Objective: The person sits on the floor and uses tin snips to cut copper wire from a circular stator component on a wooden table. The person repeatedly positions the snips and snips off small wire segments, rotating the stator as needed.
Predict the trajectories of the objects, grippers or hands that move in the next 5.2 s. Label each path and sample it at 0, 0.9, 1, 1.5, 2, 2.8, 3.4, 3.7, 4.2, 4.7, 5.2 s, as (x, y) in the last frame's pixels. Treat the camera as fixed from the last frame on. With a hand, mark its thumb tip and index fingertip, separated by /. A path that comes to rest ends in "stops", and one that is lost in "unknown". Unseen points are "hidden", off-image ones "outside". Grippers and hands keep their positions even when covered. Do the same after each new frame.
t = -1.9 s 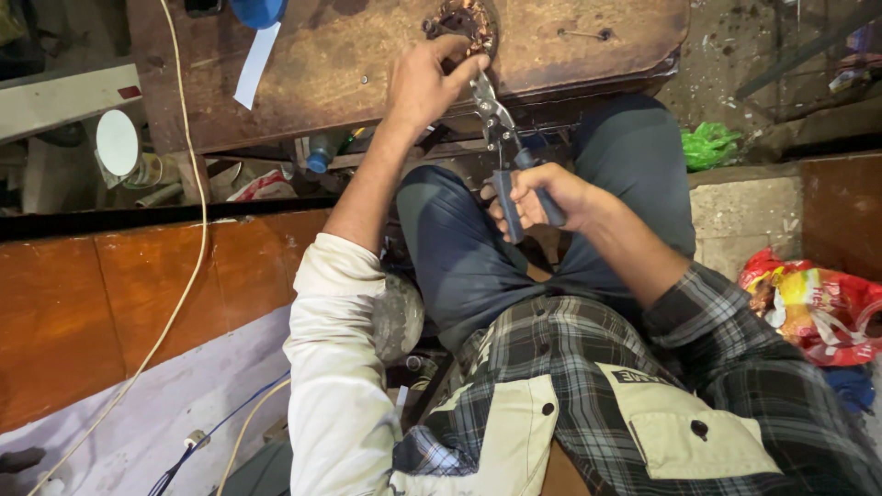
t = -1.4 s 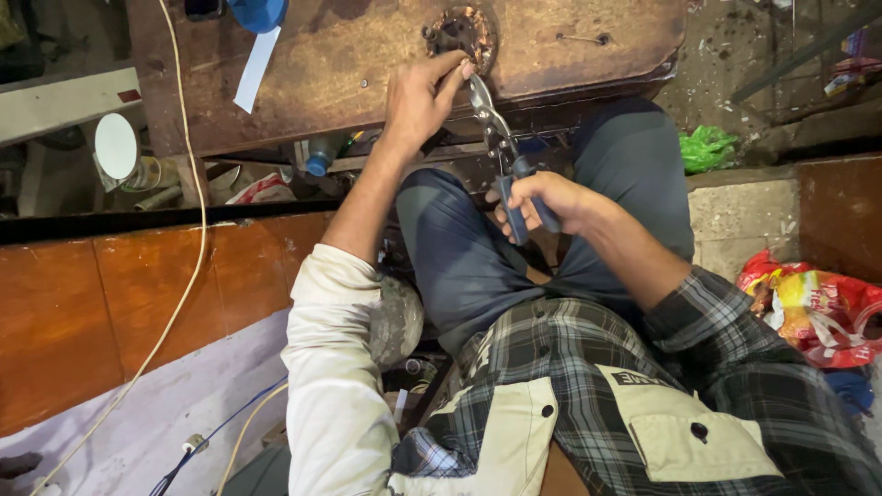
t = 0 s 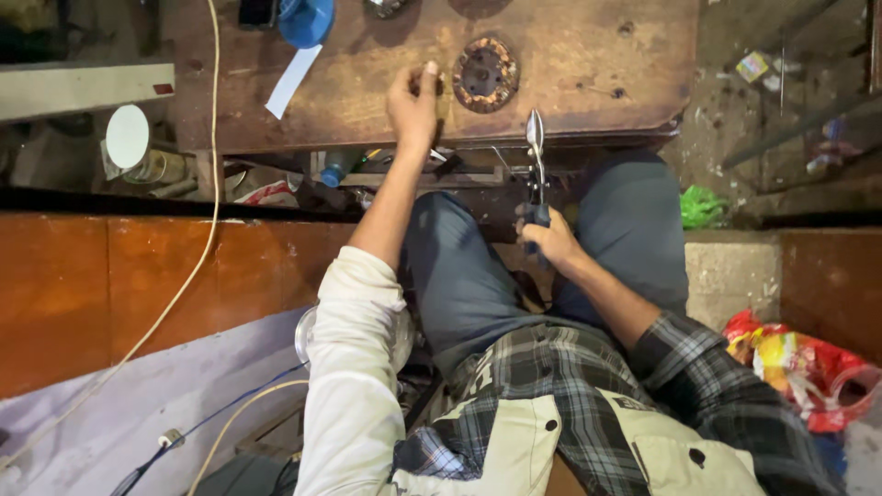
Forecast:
tin snips with grey handles: (536, 176) (545, 174) (543, 172) (513, 173) (505, 172) (510, 169) (506, 176) (513, 171) (509, 169) (512, 169) (511, 178)
round stator with copper windings: (485, 74) (485, 74) (485, 74) (495, 75) (501, 77) (506, 79) (505, 81) (505, 77) (502, 77) (507, 82) (506, 86)
left hand: (431, 66)/(432, 71) (432, 54)/(407, 47) (435, 53)/(410, 35) (506, 51)/(500, 28) (517, 62)/(511, 34) (524, 64)/(519, 36) (524, 68)/(521, 41) (522, 67)/(520, 45) (519, 75)/(520, 54) stops
right hand: (526, 231)/(520, 214) (534, 231)/(526, 213) (534, 232)/(525, 212) (524, 235)/(497, 222) (528, 233)/(483, 226) (526, 227)/(488, 224) (513, 231)/(494, 232) (502, 226)/(501, 234) (511, 227)/(486, 233) (491, 225)/(496, 234) (514, 236)/(480, 232)

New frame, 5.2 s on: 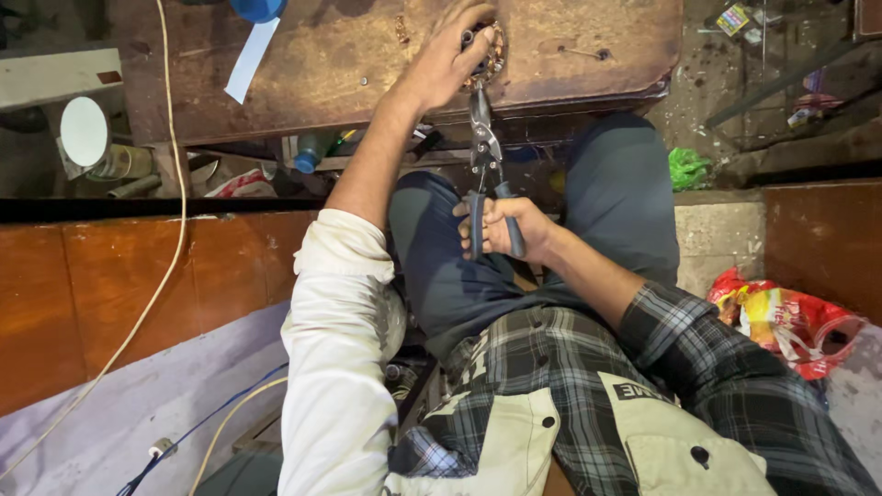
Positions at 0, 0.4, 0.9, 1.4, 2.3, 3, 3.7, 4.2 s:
left hand: (488, 36)/(486, 8) (488, 38)/(487, 16) (488, 36)/(487, 24) (486, 43)/(486, 25) (465, 31)/(469, 4) stops
right hand: (492, 215)/(456, 212) (494, 214)/(456, 214) (496, 210)/(455, 211) (513, 187)/(484, 206) (499, 222)/(467, 213) (494, 212)/(451, 209) (501, 198)/(449, 207) (495, 201)/(462, 208)

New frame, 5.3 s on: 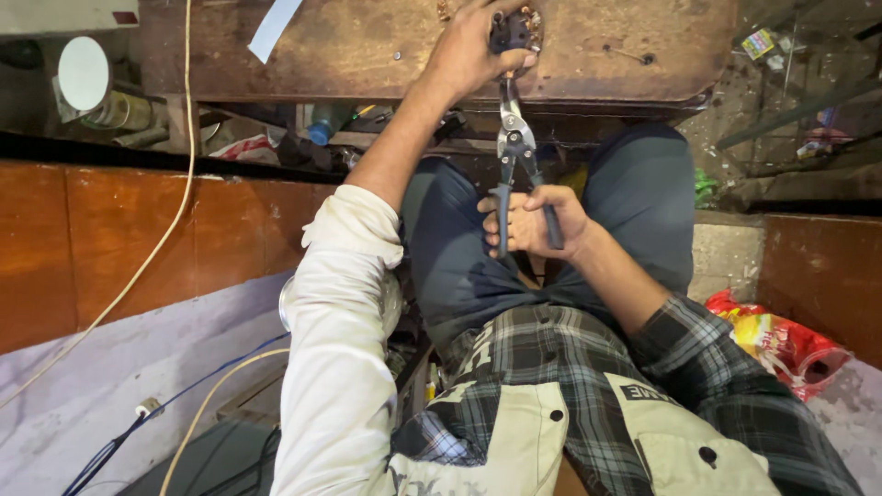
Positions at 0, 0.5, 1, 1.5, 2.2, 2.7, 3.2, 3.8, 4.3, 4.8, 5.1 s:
tin snips with grey handles: (515, 143) (520, 142) (513, 142) (509, 150) (514, 139) (516, 142) (513, 139) (515, 137) (518, 127) (552, 133) (531, 141)
left hand: (528, 61)/(521, 4) (529, 56)/(506, 13) (526, 51)/(507, 5) (530, 70)/(514, 48) (522, 58)/(514, 56) (525, 54)/(517, 52) (505, 46)/outside (533, 51)/outside (520, 35)/(491, 4) (510, 35)/(474, 25) (526, 29)/(493, 37)
right hand: (534, 201)/(483, 207) (521, 193)/(488, 198) (508, 201)/(487, 204) (514, 201)/(477, 199) (512, 195)/(484, 195) (497, 195)/(496, 200) (519, 204)/(480, 197) (517, 193)/(483, 199) (502, 184)/(504, 190) (533, 193)/(520, 184) (524, 208)/(506, 193)

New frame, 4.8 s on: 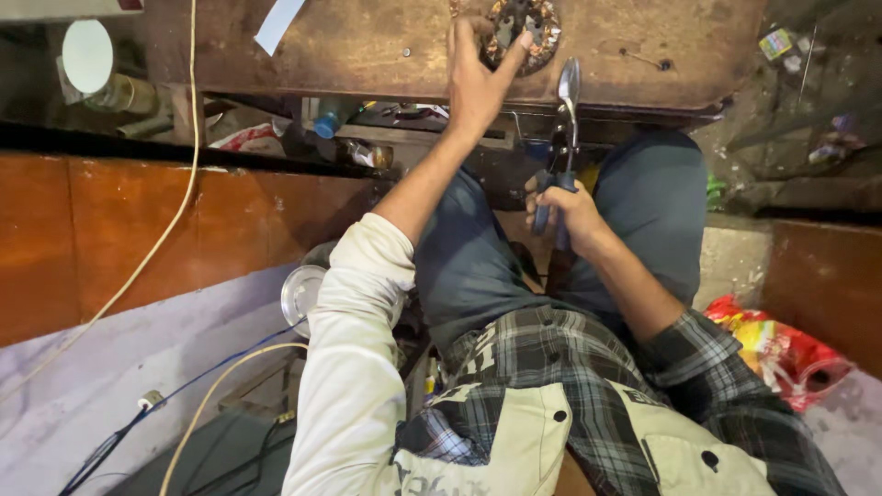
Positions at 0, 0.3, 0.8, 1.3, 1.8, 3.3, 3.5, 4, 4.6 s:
tin snips with grey handles: (564, 136) (542, 144) (535, 146) (530, 145) (546, 148) (561, 172) (560, 173) (560, 173) (548, 162)
round stator with copper windings: (522, 34) (527, 28) (520, 36) (521, 38) (525, 44) (531, 50) (531, 50) (538, 43) (537, 51)
small copper wire clump: hidden hidden hidden (530, 66) (524, 75) (477, 7) (474, 1) stops
left hand: (525, 38)/(490, 27) (541, 33)/(508, 39) (525, 45)/(510, 58) (512, 64)/(514, 55) (510, 74)/(515, 61) outside (470, 2)/outside (549, 95)/outside (530, 109)/(537, 18)
right hand: (543, 196)/(530, 186) (534, 210)/(516, 195) (534, 211)/(505, 201) (533, 206)/(502, 201) (557, 198)/(533, 205) (551, 228)/(552, 222) (551, 228)/(548, 221) (551, 230)/(543, 216) (551, 226)/(526, 209)

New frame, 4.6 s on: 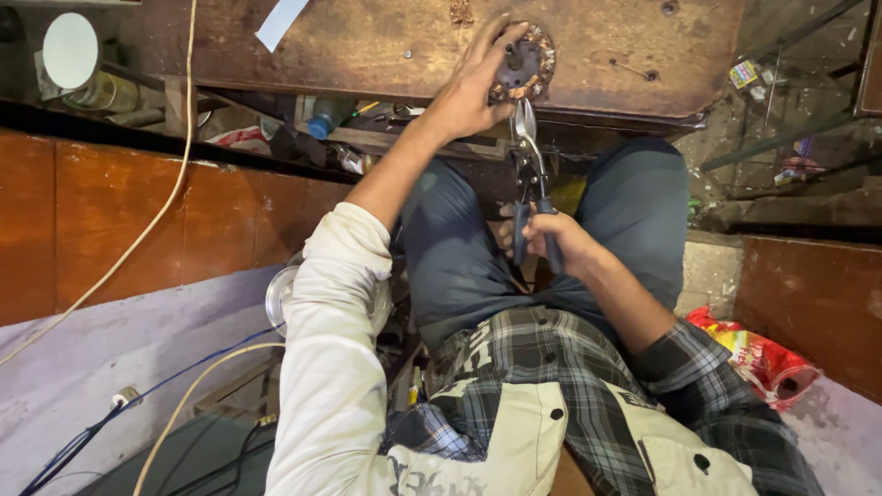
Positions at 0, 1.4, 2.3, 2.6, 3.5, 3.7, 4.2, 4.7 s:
tin snips with grey handles: (528, 168) (536, 155) (533, 154) (546, 151) (558, 159) (559, 151) (529, 158) (534, 152)
round stator with copper windings: (520, 62) (527, 58) (536, 55) (540, 55) (534, 59) stops
left hand: (511, 116)/(520, 29) (500, 103)/(539, 29) (509, 97)/(520, 45) (510, 92)/(520, 52) (522, 106)/(529, 21) (526, 100)/(522, 11) (518, 102)/(531, 9) (516, 100)/(526, 17)
right hand: (529, 230)/(505, 213) (546, 217)/(514, 220) (545, 211)/(500, 211) (557, 198)/(527, 205) (548, 212)/(544, 200) (558, 220)/(536, 211) (537, 220)/(487, 207) (547, 210)/(495, 206)

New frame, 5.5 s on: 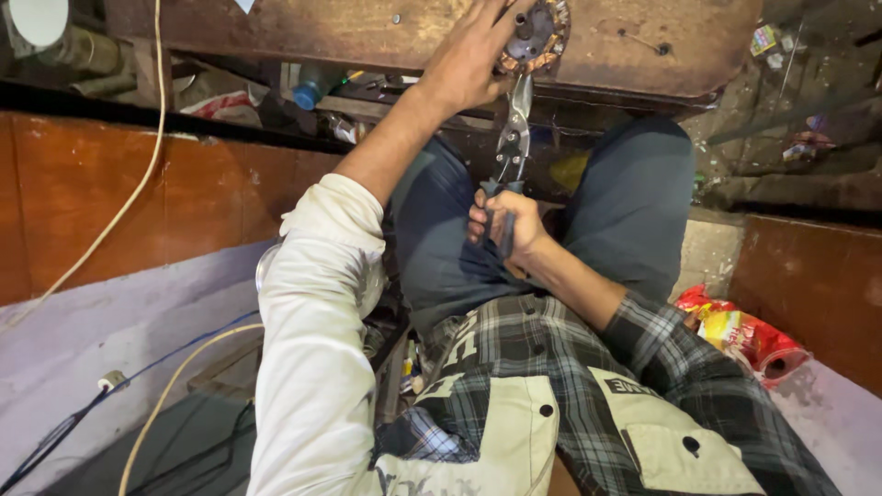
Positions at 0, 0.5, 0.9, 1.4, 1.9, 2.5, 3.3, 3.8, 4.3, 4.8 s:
tin snips with grey handles: (514, 143) (521, 144) (522, 136) (526, 139) (521, 137) (534, 139) (525, 135) (517, 132) (527, 134) (534, 127)
round stator with copper windings: (531, 33) (522, 34) (530, 25) (529, 30) (524, 26) (527, 28) (526, 23) (529, 23) (529, 18) (529, 11)
left hand: (513, 81)/outside (506, 82)/outside (516, 77)/outside (512, 74)/outside (526, 65)/outside (520, 82)/outside (514, 68)/outside (523, 63)/outside (523, 64)/outside (532, 56)/outside
right hand: (495, 203)/(485, 206) (527, 200)/(486, 199) (519, 193)/(493, 194) (533, 197)/(497, 202) (510, 185)/(495, 193) (522, 181)/(525, 189) (535, 199)/(484, 192) (509, 189)/(477, 192) (524, 190)/(493, 191) (521, 181)/(507, 187)

